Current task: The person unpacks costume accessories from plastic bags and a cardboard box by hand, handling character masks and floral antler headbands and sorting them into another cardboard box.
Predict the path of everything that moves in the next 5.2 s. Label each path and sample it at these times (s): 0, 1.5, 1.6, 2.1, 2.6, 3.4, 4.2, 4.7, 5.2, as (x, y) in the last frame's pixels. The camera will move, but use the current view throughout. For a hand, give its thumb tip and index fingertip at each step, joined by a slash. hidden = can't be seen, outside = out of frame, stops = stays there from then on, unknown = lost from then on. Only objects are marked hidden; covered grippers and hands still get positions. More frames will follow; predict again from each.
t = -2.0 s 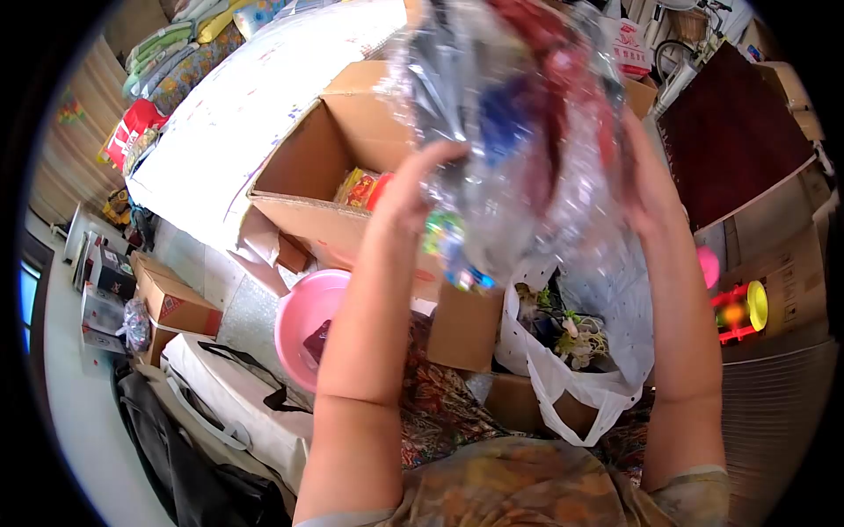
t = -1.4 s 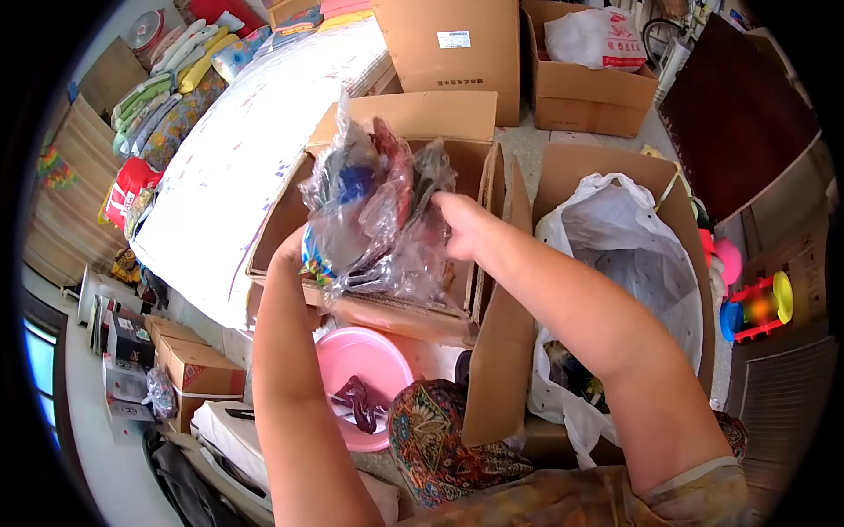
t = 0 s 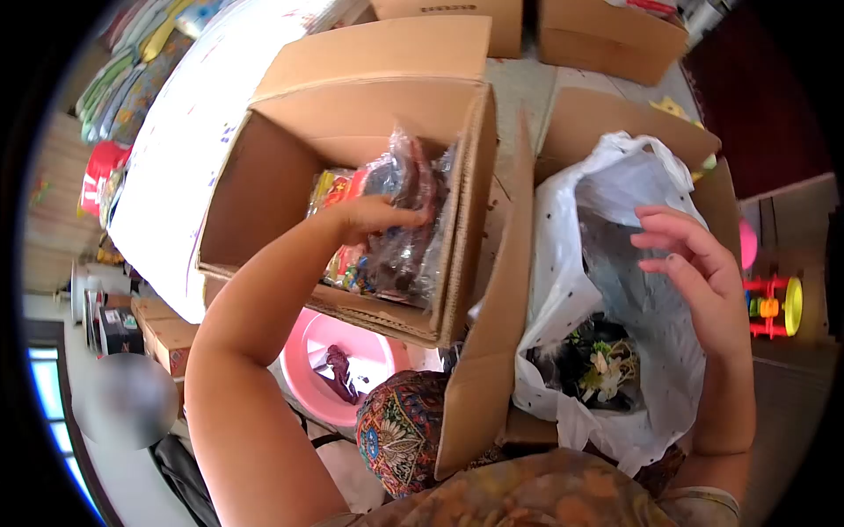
black horned mask: hidden (542, 241) (542, 241) (542, 241) (542, 241) (592, 262) (658, 300) (590, 185) (460, 167)
floral antler headband: (596, 362) (583, 363) (585, 363) (590, 340) stops
white dotted plastic bag: (613, 296) (597, 324) (597, 320) (604, 315) (606, 298) (621, 301) (609, 301) (615, 304) (615, 304)
left hand: (426, 214)/(404, 212) (550, 328)/(573, 304) (546, 314)/(574, 289) (558, 310)/(555, 292) (559, 314)/(557, 289) (539, 324)/(540, 312) (558, 322)/(536, 313) (557, 260)/(630, 281) (535, 261)/(553, 237)
right hand: (673, 261)/(653, 225) (593, 370)/(587, 365) (594, 375)/(588, 365) (592, 322)/(588, 321) (558, 250)/(564, 253) (611, 254)/(606, 252) (713, 311)/(718, 300) (723, 241)/(713, 228) (631, 239)/(615, 270)

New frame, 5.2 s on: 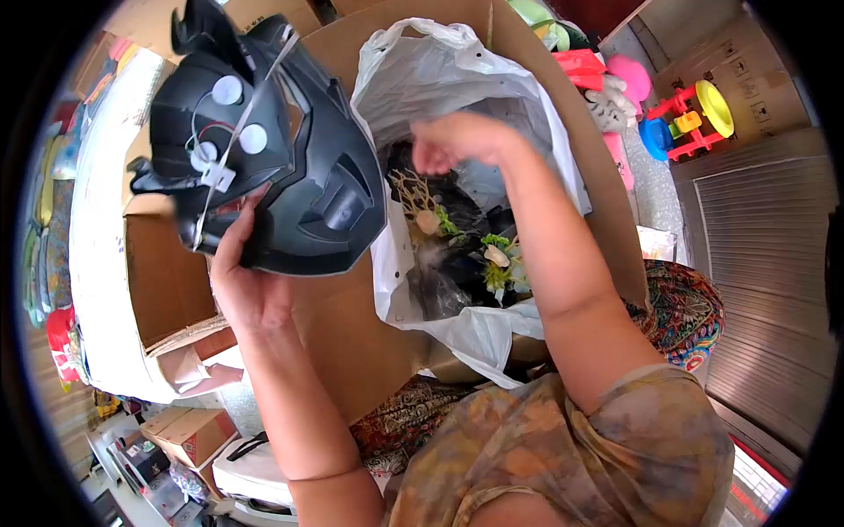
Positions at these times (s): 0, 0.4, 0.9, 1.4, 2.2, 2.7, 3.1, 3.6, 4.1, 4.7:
black horned mask: (270, 165) (246, 192) (254, 189) (253, 201) (272, 152) (292, 121) (317, 99) (317, 92) (380, 135) (489, 230)
black mask in clear plastic wrap: (435, 184) (435, 184) (436, 183) (434, 181) (469, 176) (469, 170) (464, 193) (457, 197) (571, 230) (417, 307)
left hand: (240, 219)/(253, 190) (231, 216)/(250, 190) (243, 208)/(270, 180) (252, 207)/(270, 183) (227, 221)/(244, 192) (233, 220)/(242, 193) (242, 219)/(243, 192) (233, 223)/(239, 197) (248, 263)/(256, 245) (410, 295)/(390, 284)
right hand: (412, 128)/(422, 164) (464, 207)/(474, 206) (459, 199)/(473, 194) (451, 197)/(463, 201) (486, 198)/(489, 200) (508, 182)/(516, 171) (517, 176)/(521, 166) (532, 167)/(510, 130) (613, 106)/(582, 92) (530, 179)/(500, 160)

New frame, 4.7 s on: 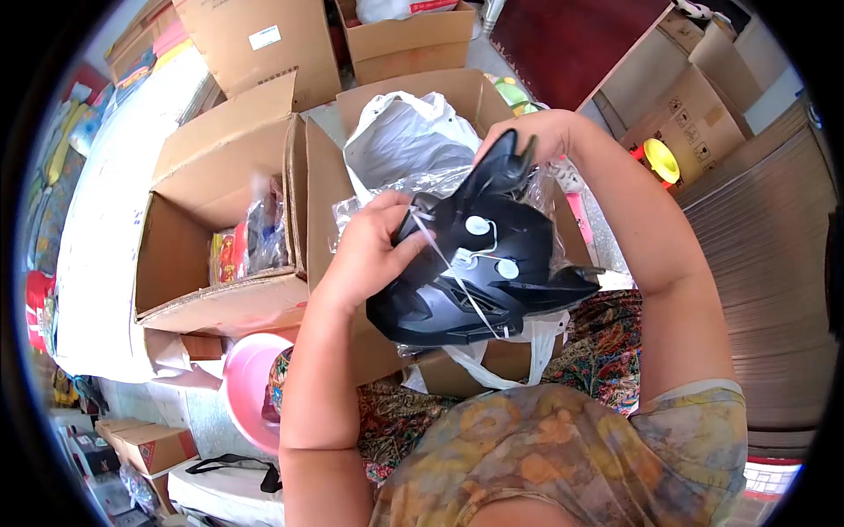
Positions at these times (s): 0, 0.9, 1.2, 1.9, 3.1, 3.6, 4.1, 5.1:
black horned mask: (468, 263) (470, 272) (424, 224) (182, 199) (190, 182) (198, 172) (242, 153) (255, 146)
black mask in clear plastic wrap: (442, 211) (438, 222) (400, 133) (240, 231) (241, 195) (249, 183) (323, 153) (342, 235)
silver and blue Ultraman mask: hidden hidden hidden (426, 287) (460, 278) (450, 183) (454, 162) (338, 140)
left hand: (427, 236)/(414, 229) (432, 265)/(438, 243) (384, 226)/(382, 206) (180, 211)/(193, 203) (192, 195)/(200, 195) (198, 192)/(203, 189) (229, 181)/(220, 179) (323, 187)/(319, 176)
right hand: (501, 177)/(483, 170) (486, 178)/(440, 170) (451, 0)/(421, 12) (430, 199)/(425, 194) (491, 264)/(484, 255) (464, 202)/(460, 205) (526, 170)/(523, 157) (367, 222)/(354, 196)

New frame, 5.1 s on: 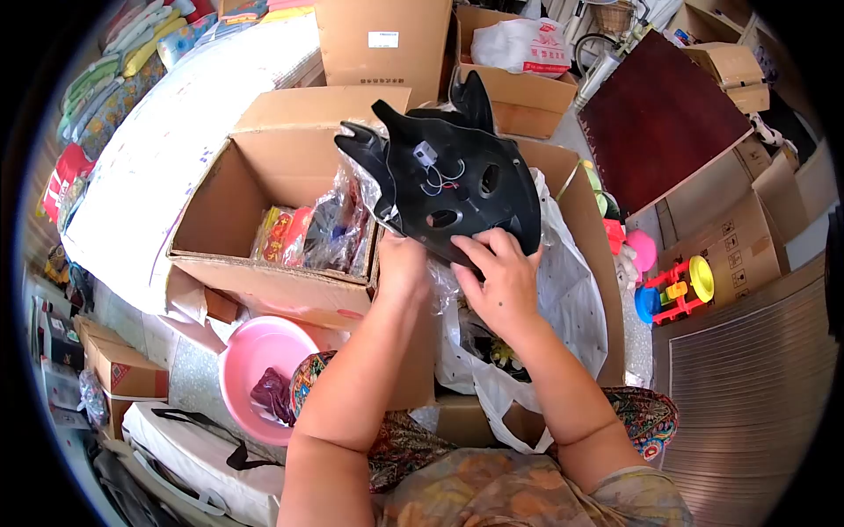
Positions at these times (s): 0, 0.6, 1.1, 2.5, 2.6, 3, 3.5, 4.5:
black horned mask: (376, 152) (370, 165) (370, 152) (304, 229) (304, 230) (303, 208) (297, 211) (381, 239)
black mask in clear plastic wrap: (429, 270) (432, 280) (379, 240) (324, 254) (324, 257) (307, 239) (307, 240) (384, 249)
silver and blue Ultraman mask: (462, 184) (460, 201) (556, 156) (557, 189) (552, 183) (431, 141) (493, 161) (516, 218)
left hand: (428, 219)/(426, 207) (421, 213)/(425, 208) (353, 169)/(353, 161) (290, 244)/(286, 241) (291, 250)/(283, 244) (292, 253)/(299, 244) (274, 255)/(284, 246) (482, 228)/(493, 226)
right hand: (464, 270)/(463, 244) (471, 287)/(477, 257) (581, 262)/(581, 234) (594, 255)/(588, 241) (588, 249)/(582, 235) (476, 187)/(472, 175) (540, 218)/(537, 207) (520, 292)/(530, 280)

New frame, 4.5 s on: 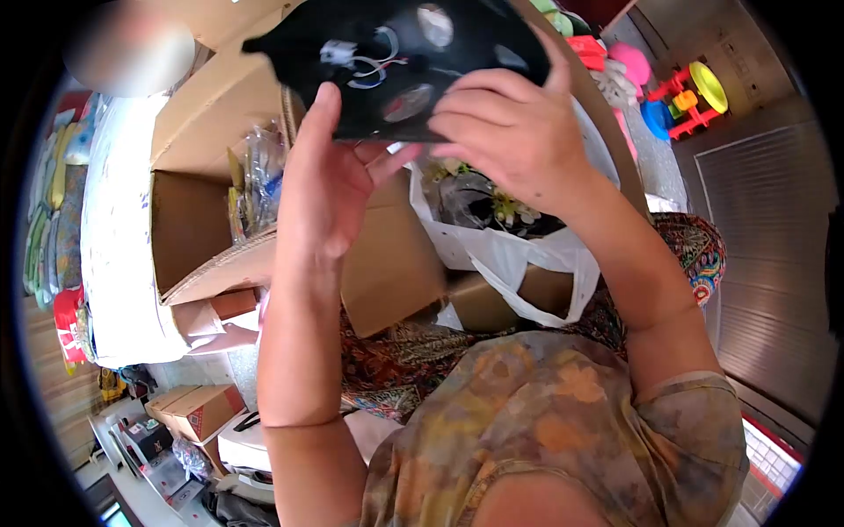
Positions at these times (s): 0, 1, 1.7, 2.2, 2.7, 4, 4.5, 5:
silver and blue Ultraman mask: (402, 63) (345, 79) (348, 82) (338, 88) (336, 86) (336, 91) (331, 88) (320, 87)
floral antler headband: (485, 191) (486, 185) (490, 163) (515, 129) (532, 92) (501, 139) (502, 109) (545, 110)
clear plastic bag of headbands: (464, 200) (464, 200) (464, 200) (464, 200) (481, 163) (460, 169) (460, 150) (455, 140)
left hand: (341, 101)/(374, 89) (321, 125)/(330, 105) (326, 130)/(330, 107) (318, 138)/(322, 116) (314, 135)/(316, 116) (308, 140)/(315, 120) (307, 137)/(307, 115) (299, 141)/(301, 117)
right hand: (447, 150)/(451, 129) (480, 198)/(501, 159) (489, 181)/(496, 179) (511, 136)/(513, 146) (528, 93)/(528, 102) (489, 143)/(489, 146) (494, 108)/(489, 115) (539, 100)/(529, 106)

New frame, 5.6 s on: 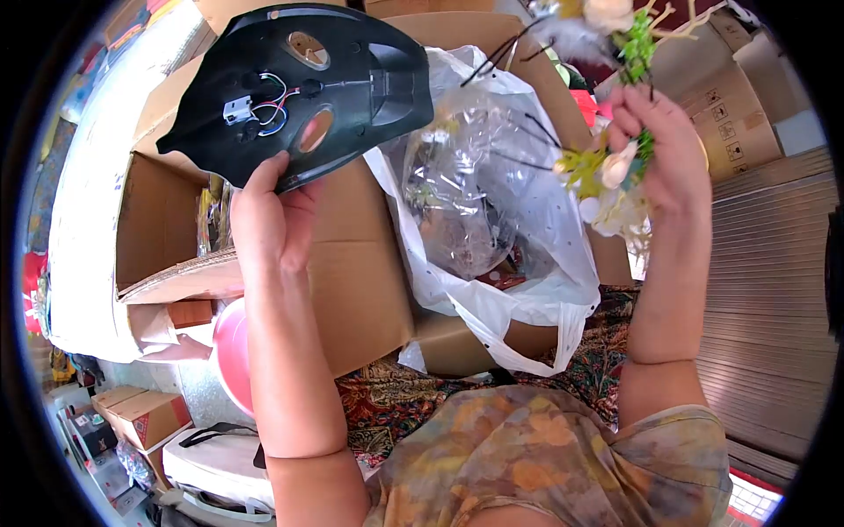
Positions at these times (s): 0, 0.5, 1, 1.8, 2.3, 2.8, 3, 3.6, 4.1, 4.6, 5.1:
silver and blue Ultraman mask: (301, 92) (284, 99) (272, 103) (349, 104) (352, 151) (366, 132) (366, 129) (361, 149) (339, 132) (311, 124) (299, 187)
floral antler headband: (630, 105) hidden (817, 328) (666, 311) (636, 329) hidden hidden hidden hidden hidden hidden
clear plastic bag of headbands: (468, 178) (672, 150) (763, 274) (643, 310) (629, 289) hidden hidden hidden hidden hidden hidden
black mask with pointed horns: hidden (458, 202) (458, 202) (458, 202) (458, 202) (458, 202) (458, 202) (463, 208) (460, 191) (503, 113) (469, 123)
left hand: (281, 155)/(290, 132) (269, 157)/(283, 134) (276, 155)/(293, 139) (347, 161)/(360, 145) (332, 189)/(340, 171) (340, 174)/(335, 150) (340, 171)/(335, 156) (339, 189)/(337, 174) (318, 175)/(323, 166) (291, 171)/(294, 151) (274, 185)/(289, 168)

